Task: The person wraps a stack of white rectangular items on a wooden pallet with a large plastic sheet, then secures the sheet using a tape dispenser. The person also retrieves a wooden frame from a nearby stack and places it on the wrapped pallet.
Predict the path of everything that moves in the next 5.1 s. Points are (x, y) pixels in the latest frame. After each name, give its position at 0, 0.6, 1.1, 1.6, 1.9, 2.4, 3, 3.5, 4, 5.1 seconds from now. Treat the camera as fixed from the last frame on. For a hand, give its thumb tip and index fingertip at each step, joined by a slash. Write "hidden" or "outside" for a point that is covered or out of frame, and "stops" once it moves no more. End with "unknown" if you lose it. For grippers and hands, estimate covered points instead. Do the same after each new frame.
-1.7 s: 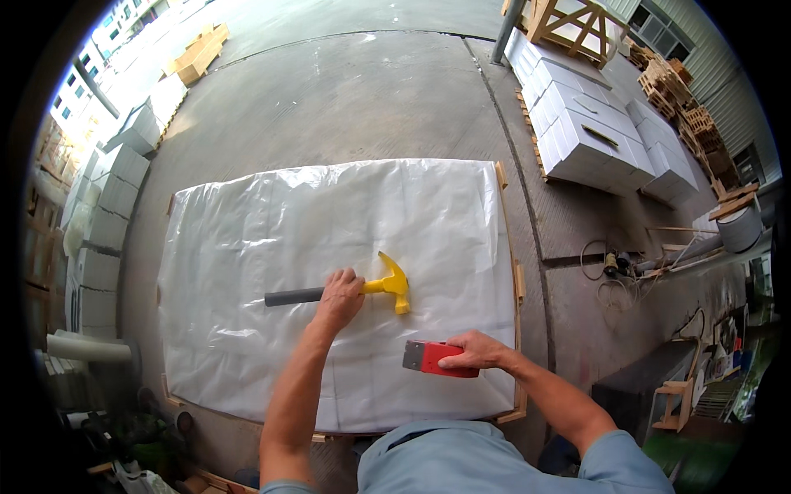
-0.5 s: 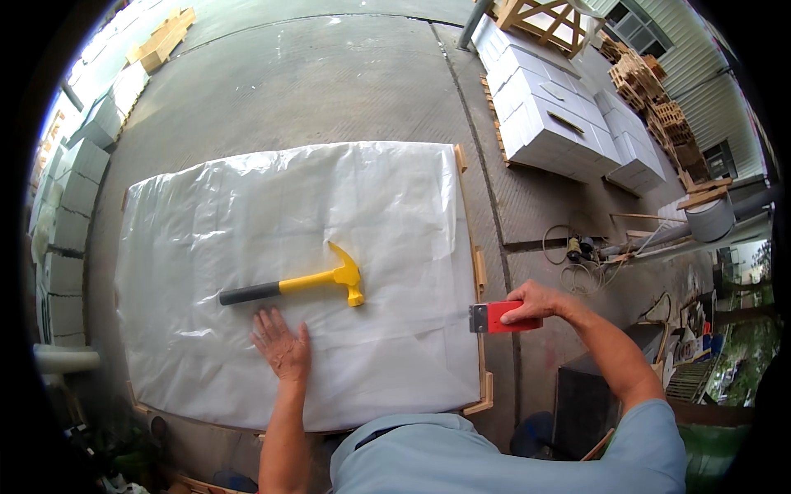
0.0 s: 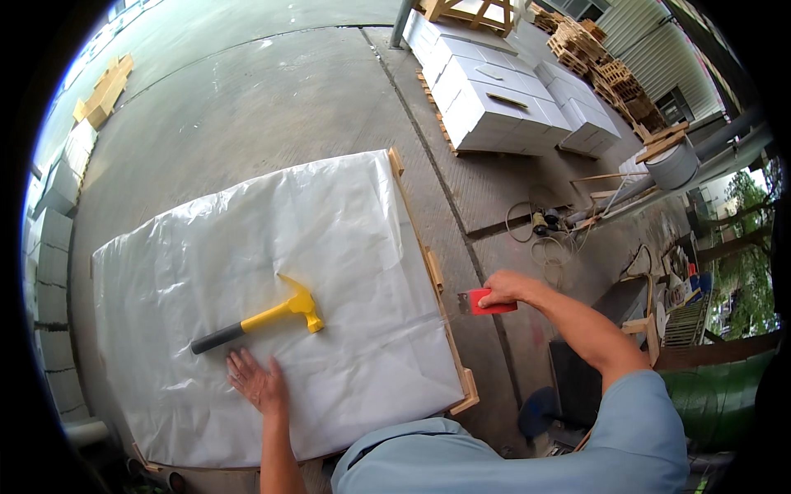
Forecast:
red tape dispenser: (487, 301) (478, 329) (514, 373) (493, 439) (526, 406) (565, 352) (550, 282) (511, 233) (440, 165) (364, 116)
left hand: (269, 361)/(241, 352) (267, 361)/(239, 351) (255, 356)/(230, 348) (461, 429)/(475, 434) (501, 396)/(516, 400) (542, 350)/(550, 352) (526, 281)/(535, 281) (481, 251)/(489, 254) (434, 424)/(439, 423) (429, 418)/(436, 431)
right hand: (483, 304)/(493, 294) (473, 331)/(485, 329) (516, 375)/(518, 378) (501, 440)/(501, 436) (537, 406)/(532, 405) (578, 348)/(571, 350) (561, 278)/(553, 282) (524, 224)/(517, 226) (447, 158)/(437, 157) (366, 114)/(359, 113)

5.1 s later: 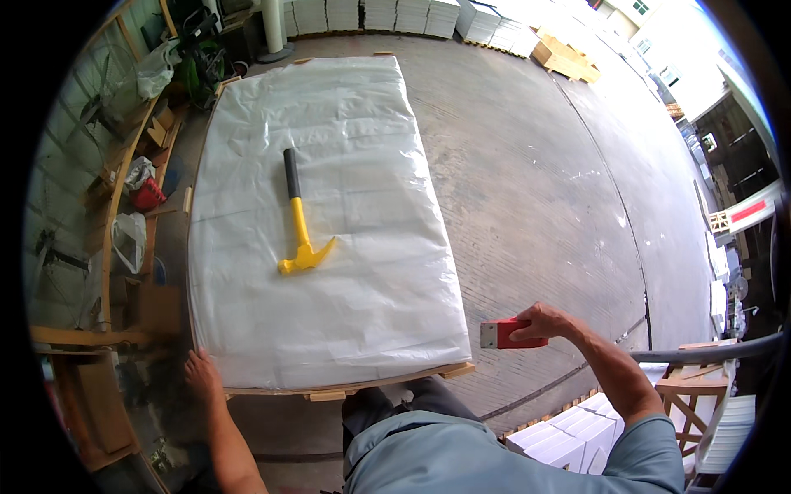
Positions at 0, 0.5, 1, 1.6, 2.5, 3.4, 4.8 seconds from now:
red tape dispenser: (513, 333) (511, 328) (502, 363) (509, 394) (555, 347) (562, 309) (526, 324)
left hand: (202, 352)/(191, 353) (198, 354)/(190, 356) (196, 350)/(182, 354) (449, 316)/(451, 303) (440, 338)/(429, 329) (515, 320)/(516, 327) (501, 307)/(501, 315)
right hand: (514, 335)/(518, 328) (507, 332)/(511, 326) (501, 361)/(508, 366) (510, 391)/(512, 399) (558, 341)/(555, 352) (567, 303)/(558, 312) (541, 313)/(533, 326)

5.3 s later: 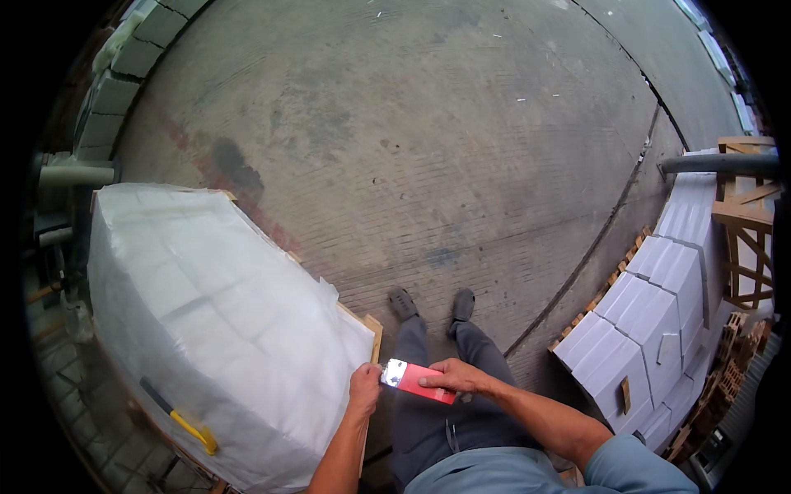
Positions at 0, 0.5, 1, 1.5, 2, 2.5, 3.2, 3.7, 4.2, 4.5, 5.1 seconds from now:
red tape dispenser: (419, 380) (368, 289) (384, 327) (384, 334) (383, 341) (407, 339) (401, 344) (428, 319) (486, 336) (505, 323) (451, 253)
left hand: (376, 364)/(380, 371) (284, 277)/(282, 282) (323, 305)/(323, 308) (329, 311)/(325, 313) (331, 317)/(319, 298) (333, 317)/(321, 302) (333, 317)/(321, 302) (372, 345)/(361, 330) (370, 332)/(349, 320) (298, 336)/(269, 323) (179, 251)/(166, 236)
right hand: (421, 381)/(428, 386) (370, 288)/(374, 294) (382, 321)/(385, 329) (383, 329)/(385, 336) (382, 335)/(384, 344) (404, 334)/(409, 341) (384, 349)/(384, 348) (425, 315)/(434, 319) (483, 327)/(491, 333) (503, 315)/(509, 320) (460, 247)/(463, 268)

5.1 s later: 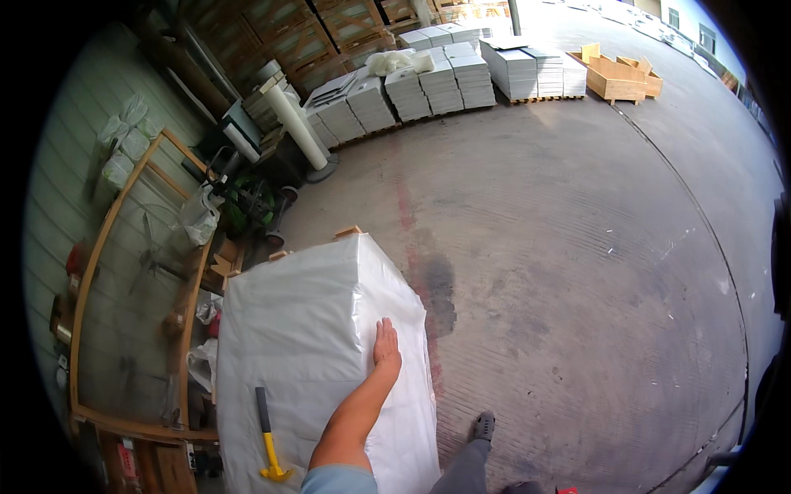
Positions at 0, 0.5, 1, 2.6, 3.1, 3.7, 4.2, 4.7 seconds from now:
red tape dispenser: (566, 490) (576, 469) (582, 421) (495, 343) (460, 357) (313, 357) hidden hidden
left hand: (397, 350)/(395, 328) (404, 359)/(394, 339) (396, 321)/(394, 299) (455, 359)/(474, 363) (452, 366)/(459, 358) (308, 361)/(314, 363) (321, 318)/(327, 327) (555, 263)/(546, 274)
right hand: (573, 490)/outside (582, 459)/(580, 469) (586, 413)/(584, 425) (509, 339)/(510, 350) (471, 337)/(464, 353) (475, 325)/(477, 333) (564, 414)/(560, 420) (591, 389)/(588, 388)

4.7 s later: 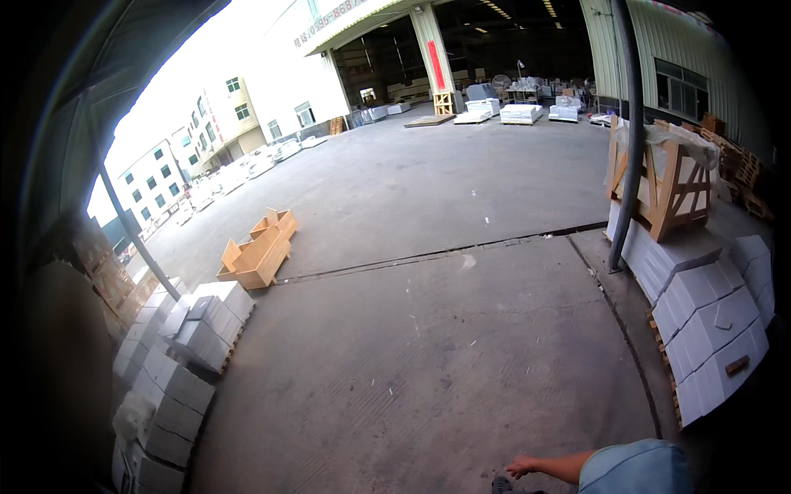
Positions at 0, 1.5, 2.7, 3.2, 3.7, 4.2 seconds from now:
left hand: outside (448, 315)/(445, 324) (506, 196)/(503, 202) (527, 170)/(524, 175) (559, 164)/(557, 166) (579, 158)/(577, 160)
right hand: (510, 474)/(508, 474) (558, 333)/(556, 338) (562, 212)/(561, 216) (568, 200)/(566, 203) (589, 186)/(588, 189) (616, 169)/(615, 171)

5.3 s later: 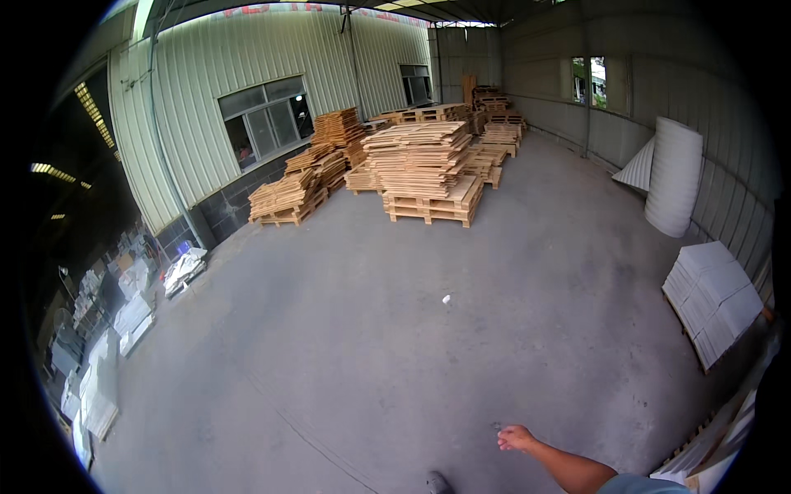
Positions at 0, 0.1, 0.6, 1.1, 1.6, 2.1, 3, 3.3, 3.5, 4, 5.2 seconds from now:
wooden frame with diagonal braces: (362, 172) (362, 172) (362, 172) (362, 172) (362, 172) (362, 172) (362, 172) (362, 172) (362, 172) (362, 172) (391, 167)
left hand: outside outside (350, 394)/(351, 401) (344, 338)/(345, 346) (329, 257)/(329, 263) (324, 242)/(326, 246) (329, 198)/(330, 201) (330, 195)/(329, 197) (332, 188)/(332, 191) (340, 176)/(340, 182) (368, 173)/(366, 176)
right hand: (503, 442)/(503, 445) (500, 444)/(500, 447) (490, 402)/(486, 409) (410, 255)/(411, 259) (408, 263)/(408, 264) (373, 200)/(374, 203) (370, 198)/(371, 199) (361, 180)/(361, 182) (365, 179)/(364, 181) (375, 177)/(375, 179) (386, 168)/(390, 171)

